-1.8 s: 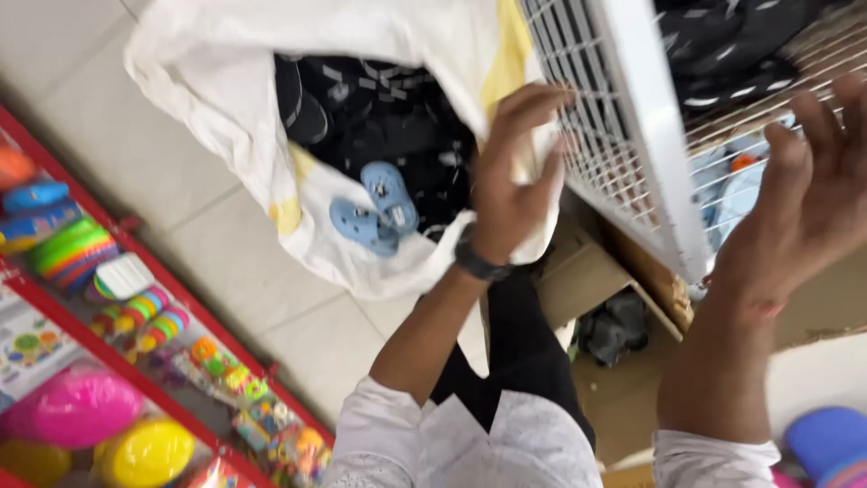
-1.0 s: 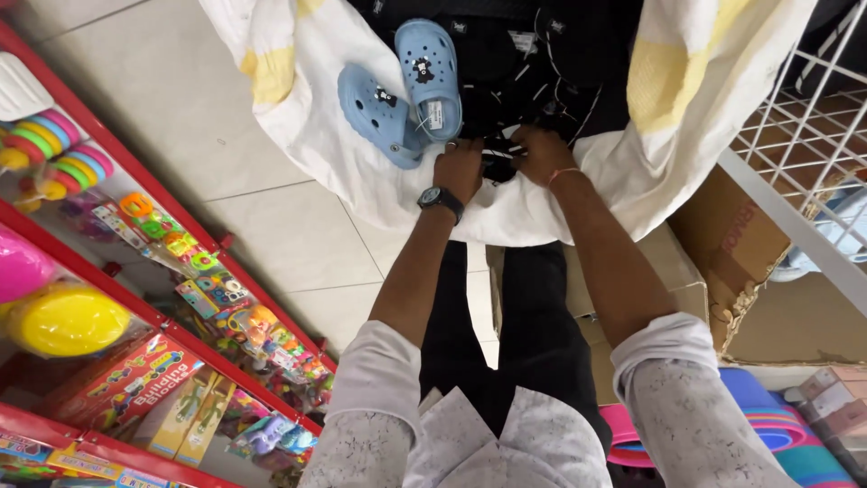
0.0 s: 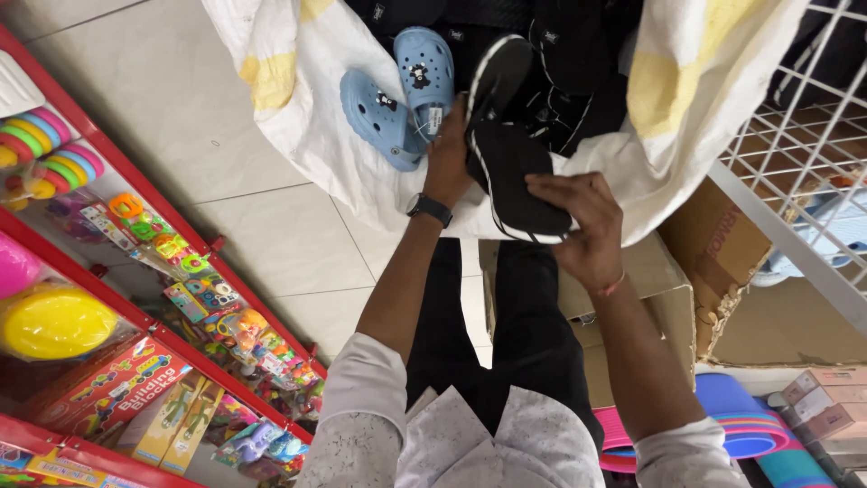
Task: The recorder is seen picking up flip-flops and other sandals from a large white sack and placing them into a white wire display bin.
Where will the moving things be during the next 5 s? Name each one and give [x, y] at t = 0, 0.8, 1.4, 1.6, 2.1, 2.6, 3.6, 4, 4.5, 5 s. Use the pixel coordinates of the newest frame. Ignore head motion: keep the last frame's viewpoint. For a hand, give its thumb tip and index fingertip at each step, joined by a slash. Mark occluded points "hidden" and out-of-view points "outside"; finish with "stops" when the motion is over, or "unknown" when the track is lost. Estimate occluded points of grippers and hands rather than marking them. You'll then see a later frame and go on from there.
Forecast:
pair of black flip-flops: [508, 142] [616, 129] hidden hidden hidden hidden hidden hidden hidden hidden
pair of black flip-flops: hidden hidden hidden hidden hidden [529, 65] [496, 93] [466, 113] outside hidden
left hand: [481, 153]/[460, 98] [515, 194]/[457, 100] unknown
right hand: [540, 213]/[531, 187] [792, 293]/[835, 250] outside outside [846, 293]/[846, 251] [573, 67]/[585, 15] [534, 107]/[534, 95] [503, 125]/[494, 95] outside unknown

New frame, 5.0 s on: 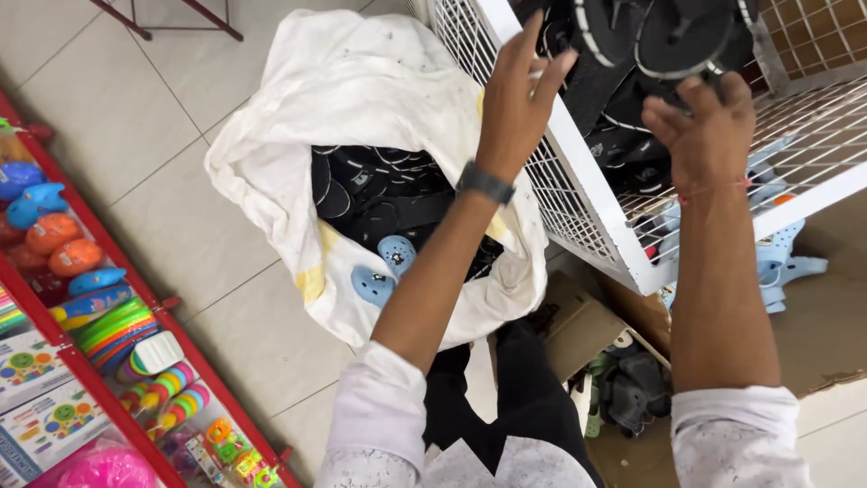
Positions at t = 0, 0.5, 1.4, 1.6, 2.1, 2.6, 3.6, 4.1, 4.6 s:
pair of black flip-flops: hidden [387, 249] [398, 257] [409, 267] [400, 304] [394, 301] [419, 275] [419, 287] [386, 281]
left hand: [573, 62]/[536, 7] [394, 296]/[386, 285] [409, 327]/[391, 309] [409, 327]/[392, 310] [403, 322]/[404, 317] [388, 328]/[365, 322] [435, 329]/[416, 324] [411, 334]/[413, 329] [384, 356]/[385, 341]
right hand: [701, 85]/[727, 68] [502, 289]/[505, 278] [431, 266]/[426, 232] [425, 282]/[430, 263] [429, 321]/[428, 313] [442, 301]/[444, 285] [461, 276]/[429, 299] [461, 262]/[448, 271] [432, 314]/[423, 311]

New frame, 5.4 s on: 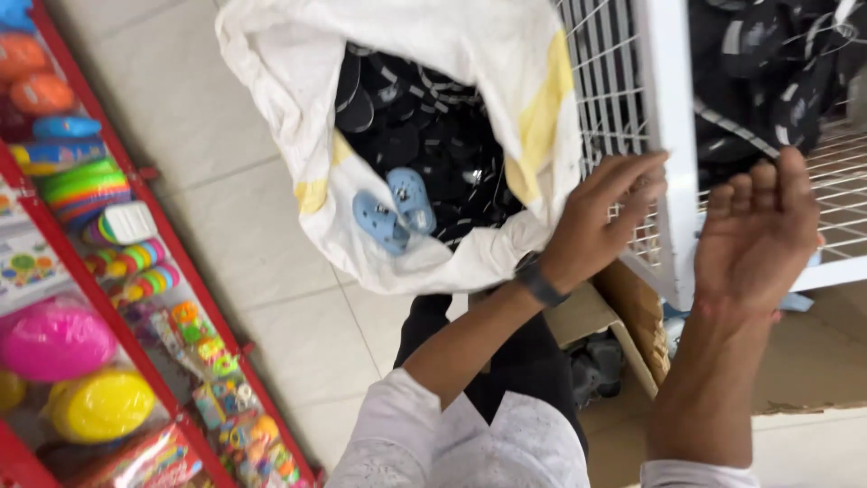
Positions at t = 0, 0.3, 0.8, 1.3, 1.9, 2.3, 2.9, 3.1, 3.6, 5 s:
pair of black flip-flops: hidden hidden [460, 228] [445, 239] [436, 241] [471, 201] [450, 204] [503, 199] [852, 56] hidden
pair of light blue kids' clogs: [396, 211] [396, 211] [396, 211] [396, 211] [396, 211] [396, 211] [396, 211] [396, 211] [396, 211] [371, 196]
left hand: [655, 193]/[660, 158] [449, 243]/[451, 220] [440, 231]/[439, 217] [438, 256]/[439, 257] [429, 280]/[428, 264] [431, 245]/[426, 225] [394, 195]/[424, 182] [390, 138]/[423, 118] [819, 15]/outside [379, 226]/[356, 226]
right hand: [804, 181]/[775, 166] [539, 244]/[536, 240] [464, 213]/[459, 207] [450, 233]/[448, 222] [451, 231]/[453, 216] [499, 220]/[513, 211] [513, 294]/[512, 267] [587, 310]/[581, 270] [854, 214]/outside [405, 199]/[413, 176]

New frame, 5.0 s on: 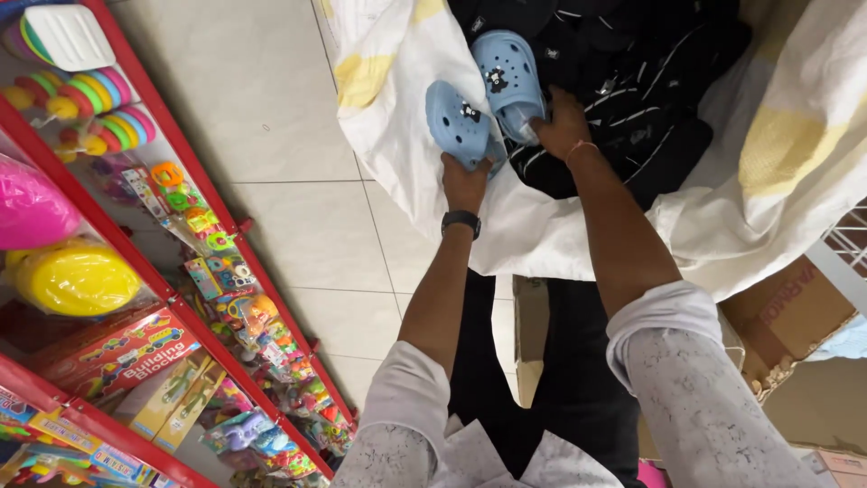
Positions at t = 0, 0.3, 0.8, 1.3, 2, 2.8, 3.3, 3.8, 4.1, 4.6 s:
pair of light blue kids' clogs: [485, 108] [499, 102] outside outside outside hidden hidden hidden hidden hidden
pair of black flip-flops: hidden hidden hidden hidden hidden hidden [620, 113] [620, 113] [600, 118] [622, 110]
left hand: [492, 158]/[456, 149] [481, 163]/[454, 134] outside/[784, 336] outside outside [731, 254]/[730, 219] [570, 151]/[572, 120] [520, 153]/[529, 131] [520, 164]/[515, 153] [500, 128]/[493, 117]
right hand: [534, 122]/[553, 85] [547, 128]/[555, 105] outside outside outside [756, 361]/[760, 337] [651, 137]/[654, 119] [622, 150]/[632, 100] [630, 137]/[628, 125] [655, 142]/[675, 109]

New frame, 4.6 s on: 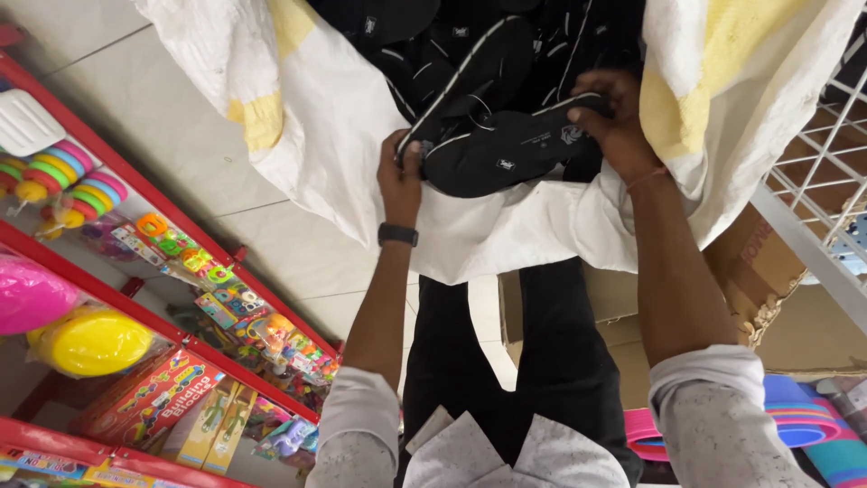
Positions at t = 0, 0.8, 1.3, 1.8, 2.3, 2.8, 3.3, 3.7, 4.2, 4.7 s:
pair of black flip-flops: hidden hidden hidden hidden [483, 121] [479, 135] [466, 137] [447, 158] [530, 194] hidden
left hand: [415, 143]/[409, 131] [602, 459]/[560, 345] unknown
right hand: [568, 123]/[580, 86] outside unknown

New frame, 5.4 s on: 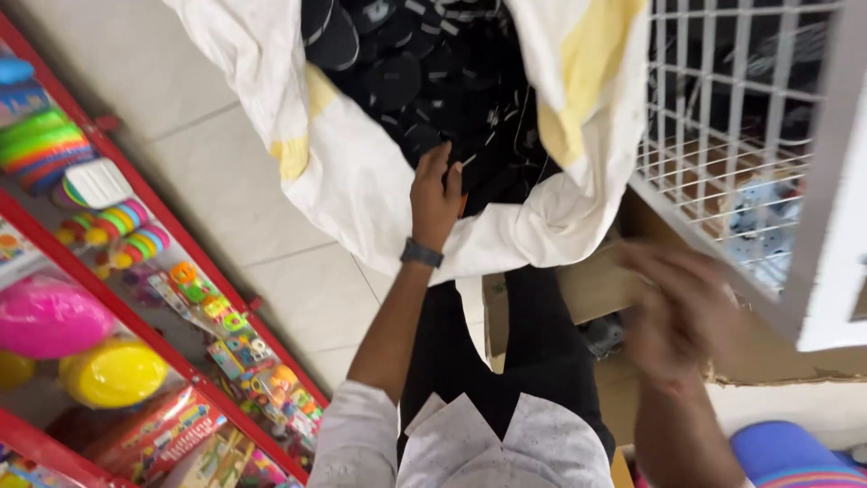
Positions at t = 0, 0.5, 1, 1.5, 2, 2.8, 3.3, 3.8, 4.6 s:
pair of black flip-flops: hidden hidden [413, 159] [395, 148] [384, 177] [415, 221] [429, 216] [475, 240] outside
left hand: [457, 164]/[448, 140] [432, 191]/[432, 182] [410, 204]/[368, 180] [407, 153]/[351, 159] [387, 187]/[339, 177] [393, 237]/[380, 226] [338, 253]/[363, 240] [428, 228]/[414, 196] outside
right hand: [643, 274]/[647, 252] [463, 170]/[463, 157] [440, 157]/[455, 117] [423, 152]/[438, 116] [416, 186]/[423, 173] [495, 226]/[503, 201] [470, 272]/[469, 245] [571, 339]/[555, 292] outside

